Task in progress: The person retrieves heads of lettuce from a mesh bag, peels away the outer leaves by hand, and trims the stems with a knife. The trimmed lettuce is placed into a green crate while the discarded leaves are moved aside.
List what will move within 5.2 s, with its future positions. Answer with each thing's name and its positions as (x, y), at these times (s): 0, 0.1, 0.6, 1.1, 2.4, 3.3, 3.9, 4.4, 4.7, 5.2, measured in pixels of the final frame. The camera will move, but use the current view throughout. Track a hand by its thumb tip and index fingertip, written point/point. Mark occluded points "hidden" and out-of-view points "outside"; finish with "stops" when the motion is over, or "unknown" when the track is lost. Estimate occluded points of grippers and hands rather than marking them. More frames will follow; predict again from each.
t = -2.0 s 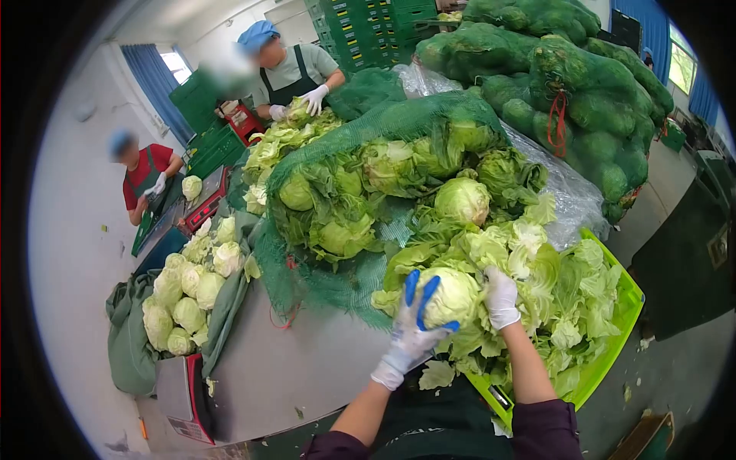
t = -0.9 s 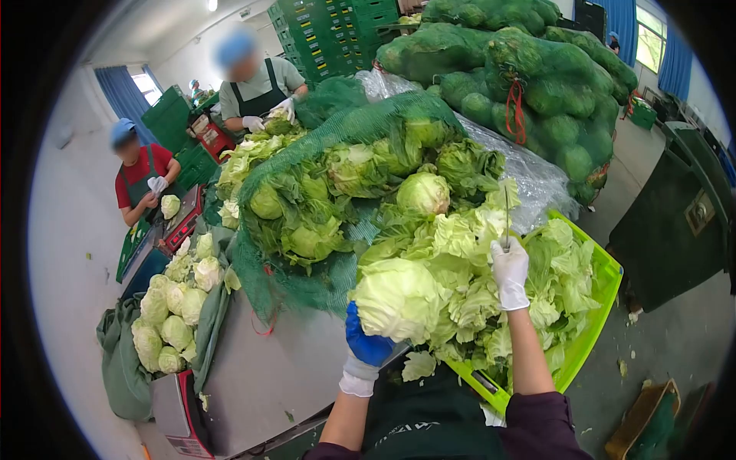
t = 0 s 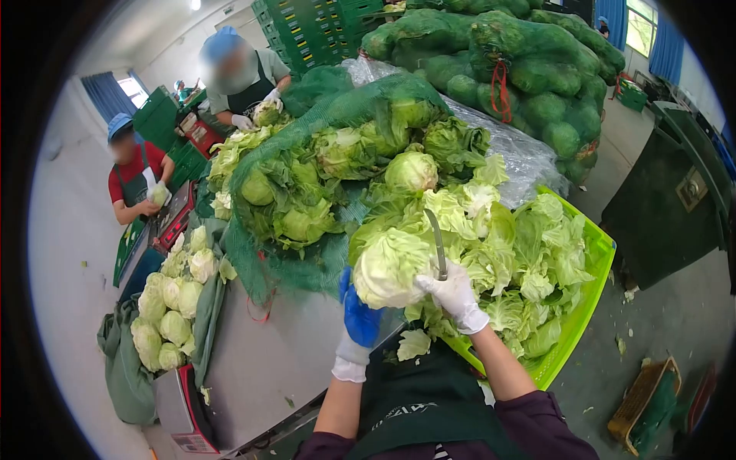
pale green lettuce head: (391, 269) (388, 277) (375, 275) (330, 279) (176, 260) (184, 231) stops
curved knife: (439, 247) (429, 257) (415, 252) (321, 280) (381, 252) (492, 251) (560, 250) hidden hidden hidden
pile of loose lettuce leaves: (460, 236) (460, 236) (460, 236) (460, 236) (460, 236) (448, 247) (522, 234) (537, 266) (527, 268) (527, 268)
left hand: (354, 286)/(374, 271) (365, 284)/(356, 264) (354, 279)/(347, 252) (300, 305)/(320, 277) (165, 275)/(174, 268) (430, 248)/(417, 211) (506, 251)/(505, 224) (540, 292)/(554, 267) (471, 337)/(481, 313) (445, 345)/(446, 323)
right hand: (414, 278)/(423, 259) (410, 279)/(417, 274) (397, 272)/(402, 268) (326, 306)/(338, 262) (378, 270)/(385, 264) (492, 292)/(511, 283) (534, 270)/(530, 270) (564, 289)/(574, 279) (570, 286)/(575, 284) (473, 327)/(495, 305)

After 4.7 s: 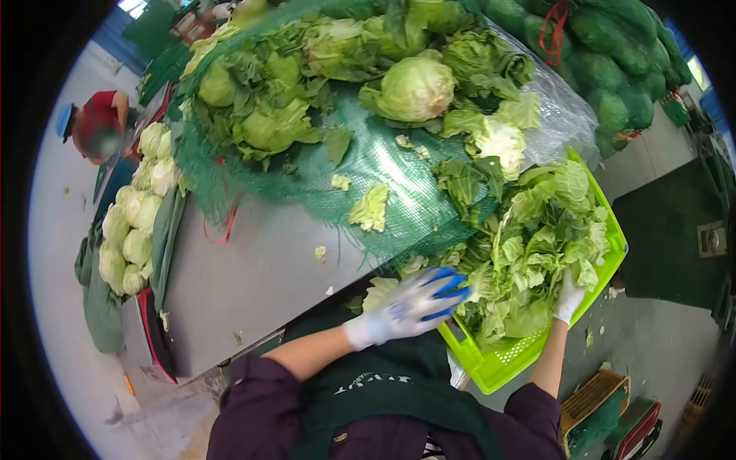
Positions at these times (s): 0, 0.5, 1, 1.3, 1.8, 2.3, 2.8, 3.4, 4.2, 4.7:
lettuce head with brownish stem: (416, 90) (416, 90) (422, 91) (411, 110) (390, 183) (399, 199) (398, 177) (427, 181) (392, 197) (431, 181)
curved knife: hidden hidden (509, 275) (483, 170) (438, 156) (435, 226) hidden hidden (428, 183) (457, 168)
left hand: (446, 314)/(467, 290) (413, 311)/(421, 283) (423, 78)/(421, 45) (400, 146)/(401, 104) (370, 184)/(356, 133) (421, 212)/(400, 155) (405, 159)/(395, 137) (445, 182)/(408, 143) (377, 197)/(361, 160) (439, 177)/(423, 142)
right hand: (571, 275)/(576, 275) (452, 293)/(485, 274) (495, 279)/(512, 262) (464, 197)/(468, 188) (400, 177)/(416, 176) (431, 233)/(442, 225) (434, 200)/(436, 199) (445, 223)/(446, 224) (433, 218)/(438, 191) (474, 196)/(471, 169)

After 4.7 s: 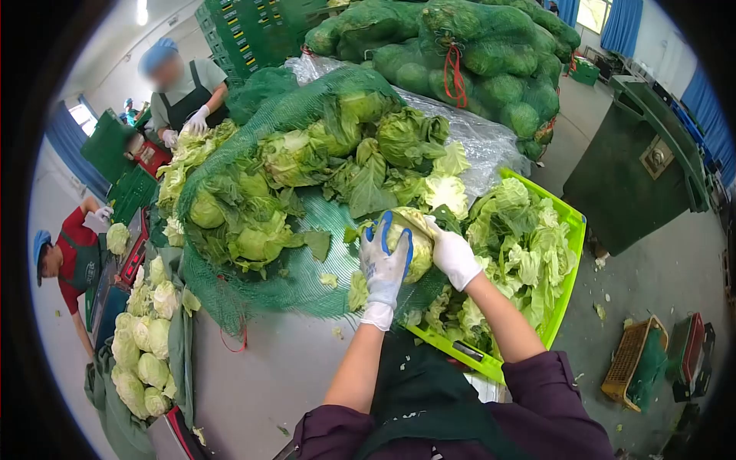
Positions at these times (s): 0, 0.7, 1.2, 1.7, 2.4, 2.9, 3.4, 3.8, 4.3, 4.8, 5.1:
lettuce head with brownish stem: (403, 245) (410, 258) (396, 264) (395, 266) (399, 265) (402, 261) (395, 261) (397, 259) (406, 262) (401, 265) (394, 264)
curved knife: (419, 227) (440, 235) (455, 241) (427, 215) hidden hidden (422, 238) (447, 224) (449, 218) (451, 213) (448, 224)
left hand: (408, 237)/(387, 216) (413, 262)/(393, 228) (389, 262)/(368, 237) (383, 259)/(377, 233) (388, 257)/(375, 238) (394, 256)/(379, 235) (388, 258)/(369, 232) (386, 254)/(373, 229) (384, 276)/(371, 251) (406, 272)/(395, 241) (397, 267)/(376, 240)
right hand: (439, 242)/(429, 222) (437, 260)/(445, 242) (444, 249)/(442, 258) (427, 231)/(425, 229) (434, 244)/(440, 243) (440, 231)/(440, 248) (405, 261)/(420, 257) (433, 251)/(434, 257) (416, 251)/(434, 236) (443, 231)/(448, 233) (401, 275)/(419, 241)

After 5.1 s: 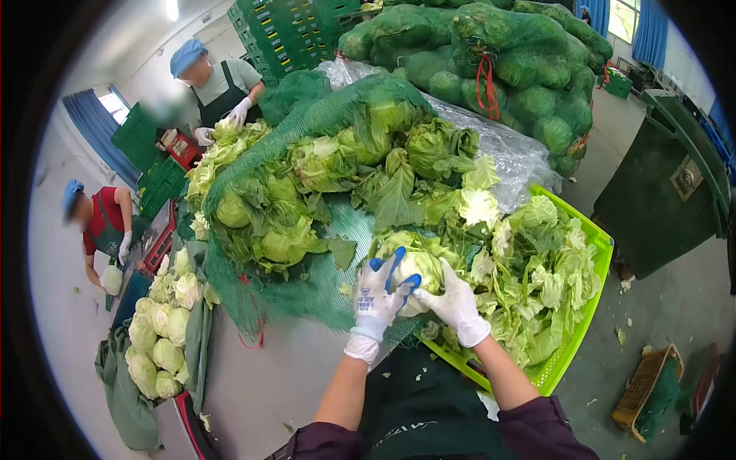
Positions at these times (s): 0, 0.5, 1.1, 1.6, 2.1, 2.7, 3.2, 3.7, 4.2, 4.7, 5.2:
lettuce head with brownish stem: (414, 279) (418, 271) (410, 267) (408, 284) (407, 280) (394, 270) (363, 269) (326, 290) (316, 303) (312, 315) (311, 321)
curved knife: (472, 241) (463, 266) (434, 255) (453, 249) hidden hidden (423, 250) (338, 298) hidden hidden hidden
left hand: (416, 283)/(398, 254) (409, 271)/(387, 250) (421, 270)/(390, 254) (380, 285)/(362, 266) (391, 270)/(387, 252) (368, 262)/(363, 249) (344, 266)/(346, 245) (292, 300)/(300, 271) (280, 318)/(301, 284) (275, 329)/(298, 296) (274, 334)/(302, 300)
right hand: (420, 291)/(441, 257) (455, 277)/(469, 254) (439, 270)/(454, 247) (445, 266)/(442, 268) (450, 273)/(476, 261) (463, 286)/(471, 278) (417, 264)/(422, 257) (353, 324)/(361, 256) (410, 279)/(443, 219) (427, 251)/(438, 233) (384, 285)/(386, 275)

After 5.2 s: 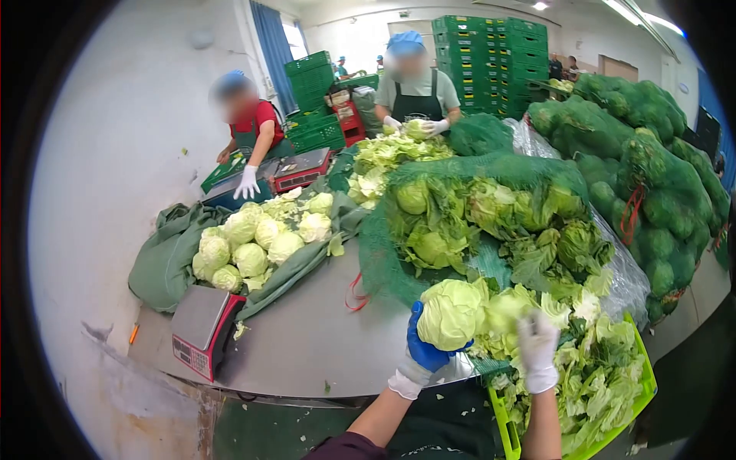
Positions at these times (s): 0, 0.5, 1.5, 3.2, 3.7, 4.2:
lettuce head with brownish stem: (451, 314) (463, 330) (442, 332) (329, 260) (303, 231) (287, 213)
curved knife: hidden (512, 313) (514, 294) (476, 293) hidden hidden
left hand: (415, 306)/(452, 295) (429, 317)/(457, 301) (407, 315)/(437, 293) (300, 264)/(327, 245) unknown
right hand: (518, 319)/(523, 312) (495, 329)/(494, 321) (495, 327)/(490, 326) (450, 317)/(443, 325) unknown

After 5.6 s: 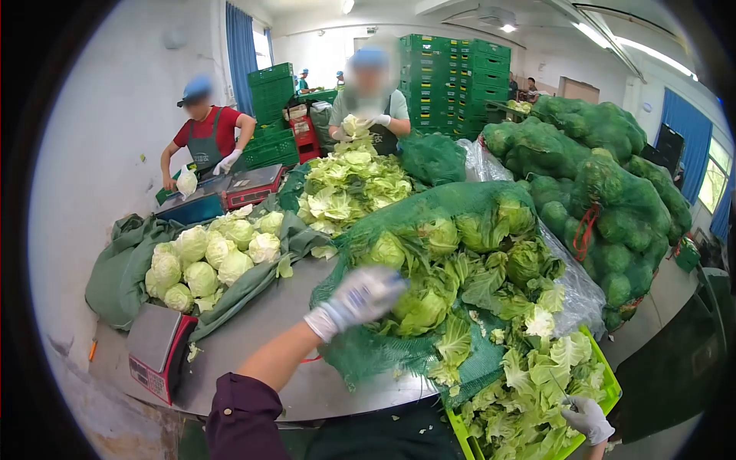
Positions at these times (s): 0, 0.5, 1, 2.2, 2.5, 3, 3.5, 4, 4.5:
leafy green lettuce head: (422, 309) (422, 309) (422, 297) (464, 332) (482, 336) (484, 335) (481, 333) (475, 331) (431, 326)
curved knife: (563, 393) (575, 367) (503, 309) (526, 312) (541, 304) (509, 301) hidden hidden hidden
open green mesh bag: (425, 270) (412, 261) (416, 252) stops
left hand: (389, 299)/(401, 286) (346, 280)/(347, 267) (442, 306)/(439, 277) (448, 348)/(444, 326) (479, 353)/(470, 318) (465, 328)/(463, 310) (474, 320)/(472, 305) (491, 321)/(482, 302) (397, 317)/(403, 307)
right hand: (565, 413)/(569, 403) (573, 395)/(575, 379) (486, 331)/(492, 322) (500, 338)/(502, 328) (519, 327)/(518, 322) (500, 313)/(504, 316) (476, 309)/(501, 306) (494, 303)/(504, 305) (510, 314)/(526, 309)

